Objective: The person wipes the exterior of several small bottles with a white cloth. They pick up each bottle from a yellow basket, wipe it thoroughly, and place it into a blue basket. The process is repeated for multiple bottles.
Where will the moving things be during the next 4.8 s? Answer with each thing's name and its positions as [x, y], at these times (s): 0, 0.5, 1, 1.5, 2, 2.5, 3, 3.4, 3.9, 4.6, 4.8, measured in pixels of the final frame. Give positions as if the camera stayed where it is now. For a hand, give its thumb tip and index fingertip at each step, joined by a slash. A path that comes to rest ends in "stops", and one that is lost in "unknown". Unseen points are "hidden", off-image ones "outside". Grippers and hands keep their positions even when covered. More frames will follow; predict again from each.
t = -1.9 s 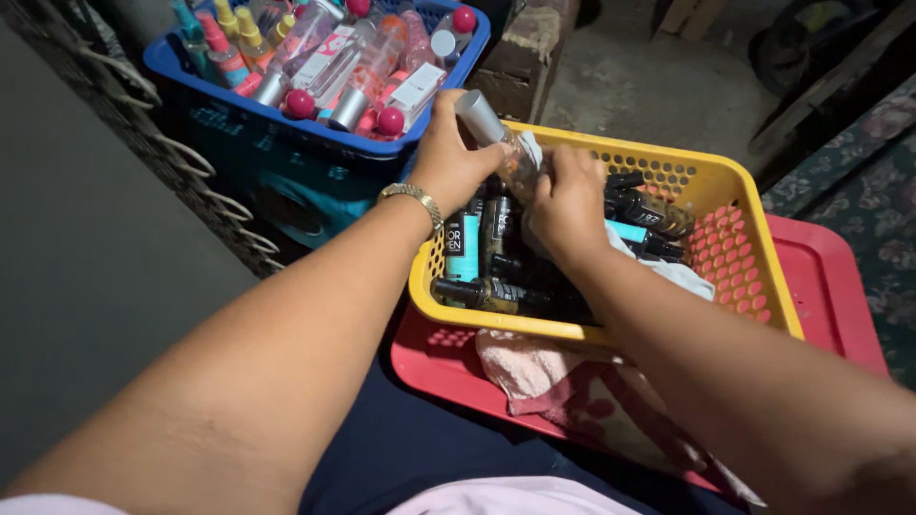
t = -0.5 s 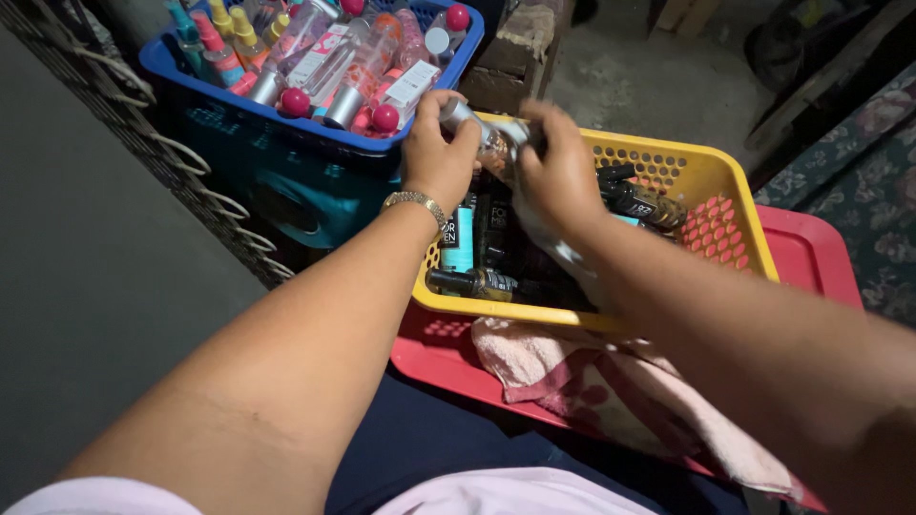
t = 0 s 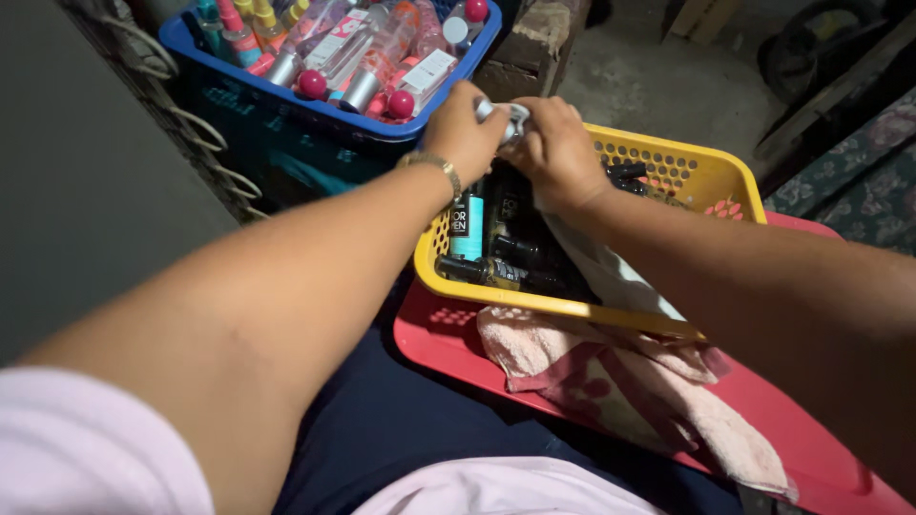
clear orange-patterned bottle with silver cap: [504, 129] [513, 141] [488, 120] [489, 141] [486, 142] [540, 140] [547, 137] [553, 150] [581, 156] [525, 129] [496, 140]
white cloth: [601, 265] [589, 246] [586, 191] [599, 209] [538, 163] [585, 205] [592, 216] [595, 206] [605, 205] [552, 209] [547, 213]
left hand: [506, 114]/[483, 110] [501, 122]/[483, 113] [478, 112]/[473, 91] [448, 89]/[439, 73] [427, 83]/[423, 90] [516, 115]/[491, 100] [514, 105]/[484, 119] [534, 134]/[500, 126] [553, 183]/[516, 174] [528, 123]/[493, 137] [513, 106]/[477, 68]
right hand: [527, 133]/[518, 107] [528, 117]/[537, 132] [497, 161]/[493, 100] [499, 182]/[515, 129] [497, 176]/[528, 137] [620, 112]/[579, 117] [624, 109]/[581, 126] [634, 110]/[589, 123] [637, 122]/[594, 113] [549, 128]/[517, 155] [531, 164]/[506, 159]

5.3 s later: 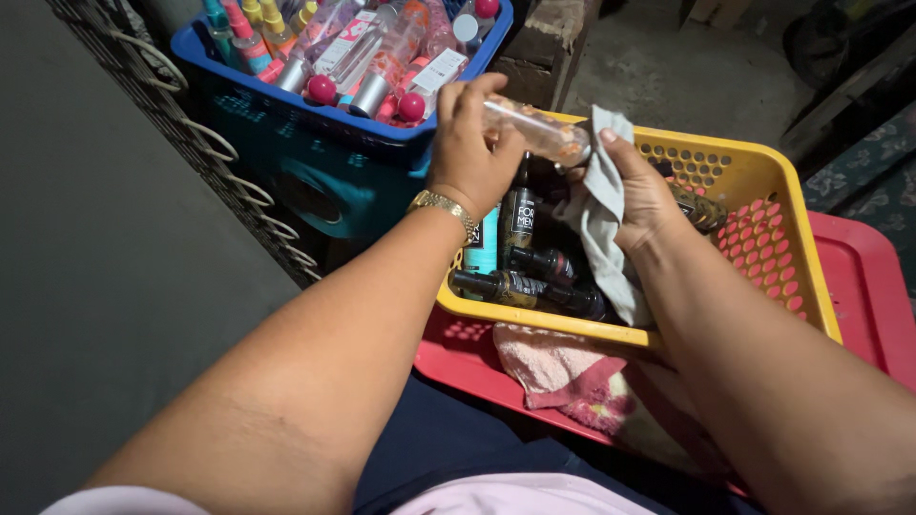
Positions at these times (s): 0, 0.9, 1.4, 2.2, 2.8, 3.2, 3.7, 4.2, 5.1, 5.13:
clear orange-patterned bottle with silver cap: [544, 133] [557, 133] [561, 150] [573, 159] [563, 139] [538, 126] [490, 99] [521, 121] [418, 17] [398, 13]
white cloth: [605, 215] [608, 215] [617, 211] [627, 201] [609, 130] [565, 129] [553, 181] [593, 190] [589, 200] [591, 199]
left hand: [509, 127]/[500, 78] [535, 126]/[514, 80] [549, 124]/[504, 132] [551, 194]/[536, 153] [551, 187]/[538, 136] [536, 172]/[514, 136] [528, 129]/[481, 106] [495, 87]/[470, 84] [349, 14]/[343, 32] [333, 7]/[327, 28]
right hand: [605, 128]/[584, 137] [616, 120]/[589, 141] [667, 120]/[615, 145] [648, 127]/[613, 140] [634, 74]/[570, 88] [586, 81]/[545, 97] [528, 134]/[516, 114] [569, 161]/[564, 179] [588, 155]/[569, 167] [587, 155]/[569, 167]

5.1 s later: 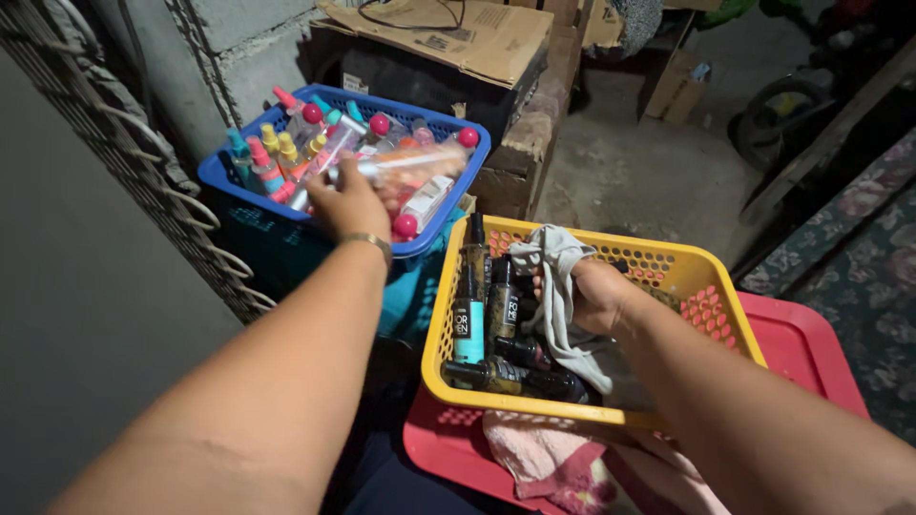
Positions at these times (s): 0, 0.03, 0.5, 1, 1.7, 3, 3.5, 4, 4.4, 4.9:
clear orange-patterned bottle with silver cap: [404, 163] [388, 161] [331, 115] [330, 98] [327, 106] stops
white cloth: [558, 293] [560, 292] [555, 295] [554, 286] [546, 287] [583, 287] [583, 285] [584, 289] [530, 249] [519, 250]
black and teal spray bottle: [468, 320] [468, 320] [468, 320] [468, 320] [468, 320] [468, 320] [486, 326] [508, 239] stops
left hand: [349, 159]/[343, 169] [336, 154]/[331, 167] [290, 114]/[287, 143] [343, 114]/[338, 102] [482, 154]/[483, 149] [488, 239]/[490, 240] [524, 295]/[496, 272] [494, 175]/[485, 189] [498, 215]/[500, 224] [499, 221]/[497, 230]
right hand: [553, 255]/[538, 266] [552, 255]/[538, 265] [546, 254]/[531, 267] [547, 248]/[532, 262] [537, 262]/[528, 266] [610, 256]/[601, 251] [603, 255]/[598, 252] [595, 260]/[588, 250] [516, 276]/[518, 228] [506, 279]/[515, 245]

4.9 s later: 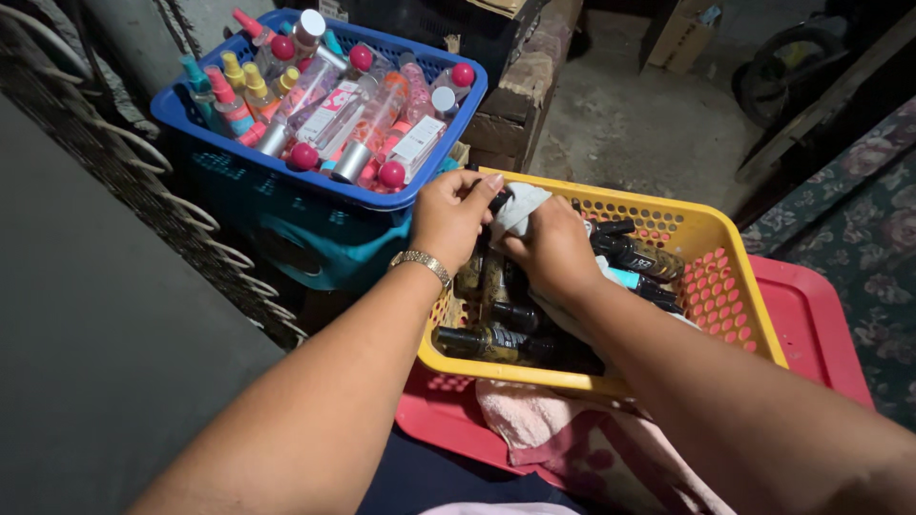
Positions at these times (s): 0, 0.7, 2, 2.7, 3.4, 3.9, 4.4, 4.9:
white cloth: [518, 212] [525, 213] [549, 276] [544, 264] [537, 271] [552, 284] [559, 295] [563, 293]
black and teal spray bottle: [501, 202] [508, 207] [512, 214] [506, 207] [501, 203] [497, 195] [506, 174] [506, 182]
left hand: [499, 179]/[495, 189] [479, 192]/[497, 190] [512, 250]/[496, 206] [514, 236]/[489, 207] [511, 230]/[479, 202] [503, 237]/[473, 193] [505, 220]/[480, 169] [500, 224]/[478, 191]
right hand: [504, 243]/[514, 206] [506, 234]/[513, 194] [551, 142]/[524, 173] [533, 161]/[516, 146] [529, 185]/[506, 164] [514, 181]/[500, 164] [510, 160]/[498, 140] [533, 164]/[510, 144]

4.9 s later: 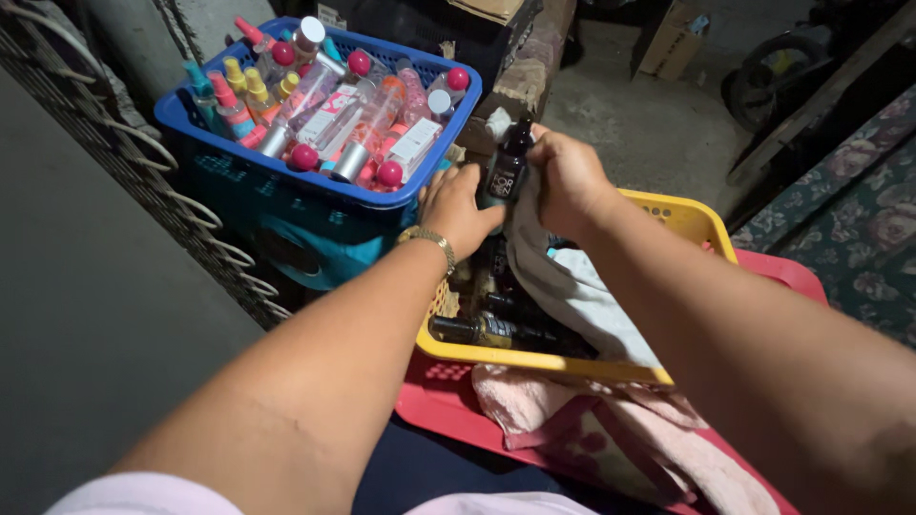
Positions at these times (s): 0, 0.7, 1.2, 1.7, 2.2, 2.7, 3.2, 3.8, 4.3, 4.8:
white cloth: [561, 279] [554, 279] [553, 275] [546, 275] [532, 275] [540, 275] stops
black and teal spray bottle: [505, 175] [505, 180] [499, 180] [492, 180] [491, 184] [505, 183] [502, 189] [496, 189] [495, 187] [494, 194]
left hand: [500, 214]/[478, 182] [500, 214]/[477, 170] [506, 214]/[482, 166] [515, 208]/[482, 168] [507, 222]/[476, 167] [497, 214]/[490, 177] [509, 227]/[483, 170] [514, 216]/[491, 176] [515, 226]/[478, 168] [518, 223]/[486, 163]
right hand: [532, 153]/[510, 134] [528, 143]/[516, 138] [558, 143]/[548, 151] [509, 170]/[494, 154] [508, 169]/[486, 155] [526, 164]/[508, 139] [517, 158]/[501, 146] [532, 162]/[531, 155] [509, 190]/[485, 163] [501, 166]/[485, 166]

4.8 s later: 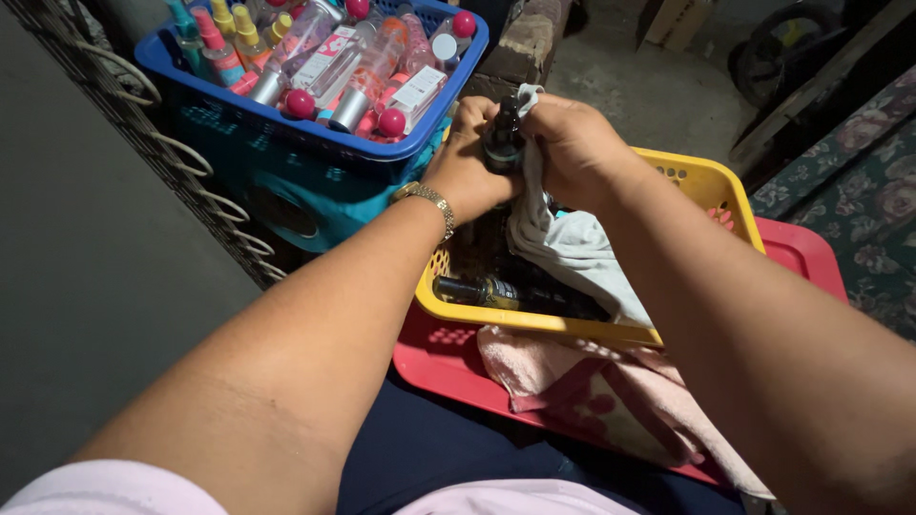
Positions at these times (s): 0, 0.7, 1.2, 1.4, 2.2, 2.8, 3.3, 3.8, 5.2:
white cloth: [551, 236] [551, 237] [550, 233] [541, 231] [548, 233] [560, 240] [569, 242] [573, 247] [546, 231]
black and teal spray bottle: [502, 143] [504, 147] [493, 139] [494, 143] [504, 136] [510, 144] [509, 150] [515, 160] [500, 147]
left hand: [526, 176]/[493, 110] [525, 172]/[501, 115] [530, 168]/[505, 134] [528, 166]/[509, 120] [514, 171]/[481, 129] [520, 173]/[504, 125] [531, 179]/[505, 128] [528, 197]/[502, 137] [519, 184]/[504, 109]
right hand: [511, 109]/[493, 109] [539, 100]/[531, 103] [512, 129]/[505, 100] [504, 115]/[481, 108] [526, 104]/[497, 93] [533, 101]/[515, 106] [530, 122]/[499, 119] [513, 121]/[501, 136] [525, 136]/[497, 116]

